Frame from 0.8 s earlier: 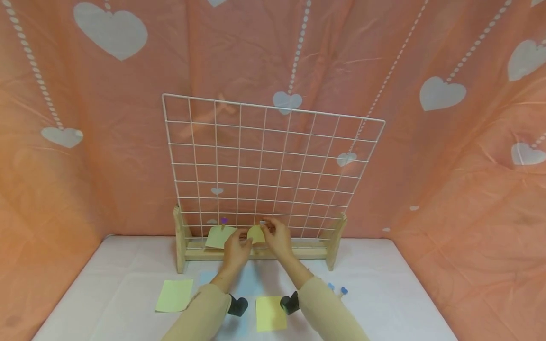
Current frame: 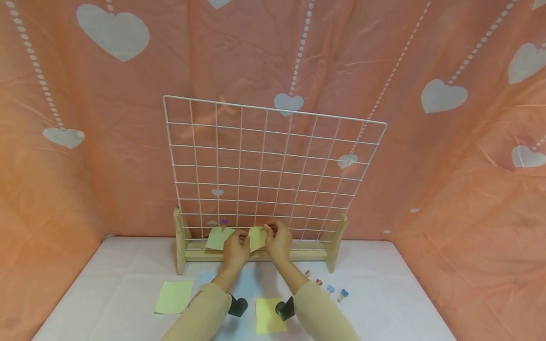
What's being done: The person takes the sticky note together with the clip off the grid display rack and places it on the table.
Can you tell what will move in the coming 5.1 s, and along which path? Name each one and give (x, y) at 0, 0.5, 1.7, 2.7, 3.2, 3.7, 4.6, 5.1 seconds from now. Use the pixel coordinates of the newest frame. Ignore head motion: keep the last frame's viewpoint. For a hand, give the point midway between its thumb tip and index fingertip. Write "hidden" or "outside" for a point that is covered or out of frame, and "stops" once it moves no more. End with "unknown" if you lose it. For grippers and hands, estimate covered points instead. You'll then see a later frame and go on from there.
yellow sticky note: (258, 238) (257, 245) (245, 265) (229, 283) (217, 297) (206, 309) (197, 325) (196, 329)
wooden clip with white heart: (265, 228) (270, 231) (291, 254) (299, 277) (301, 284) (303, 288) (303, 295) (302, 296)
left hand: (245, 237) (240, 245) (228, 261) (211, 280) (199, 291) (187, 302) (180, 320) (179, 328)
right hand: (262, 225) (268, 227) (289, 251) (300, 271) (302, 277) (302, 282) (304, 288) (304, 288)

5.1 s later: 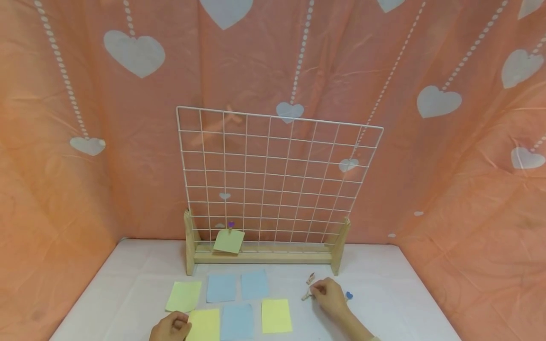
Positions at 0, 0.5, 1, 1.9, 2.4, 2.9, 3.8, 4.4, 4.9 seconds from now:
left hand: (188, 325) (187, 322) (191, 293) (199, 261) (204, 253) (207, 247) (213, 242) stops
right hand: (309, 290) (307, 287) (298, 278) (269, 256) (256, 247) (244, 240) (232, 229) (230, 227) (228, 224)

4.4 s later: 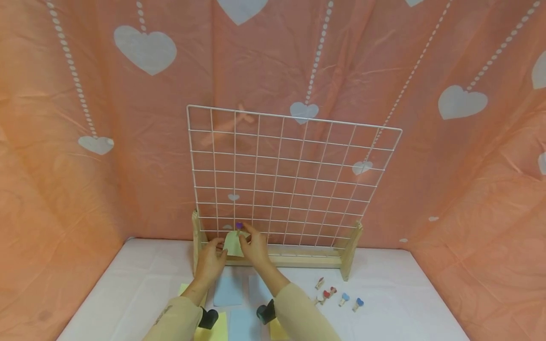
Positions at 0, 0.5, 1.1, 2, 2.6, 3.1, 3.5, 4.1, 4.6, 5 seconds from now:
green sticky note: (234, 243) (234, 244) (235, 245) (230, 256) (228, 258) (227, 262) (224, 265) (222, 269) (214, 277) (206, 284)
wooden clip with purple heart: (239, 228) (239, 227) (240, 230) (247, 235) (246, 231) (257, 237) (270, 244) (281, 250) (292, 262) (299, 270)
left hand: (222, 246) (221, 247) (222, 247) (212, 258) (210, 262) (209, 265) (206, 267) (203, 270) (195, 279) (187, 286)
right hand: (238, 229) (236, 226) (236, 226) (244, 231) (243, 227) (255, 236) (266, 241) (278, 249) (289, 258) (297, 266)

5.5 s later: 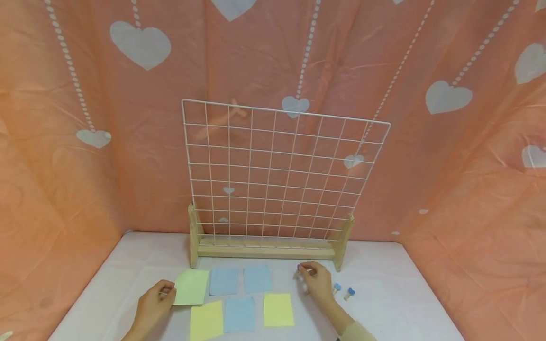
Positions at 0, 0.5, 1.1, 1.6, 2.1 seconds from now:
green sticky note: (190, 287) (178, 298) (168, 318) (167, 323) (166, 324)
left hand: (171, 290) (160, 298) (152, 314) (149, 322) unknown

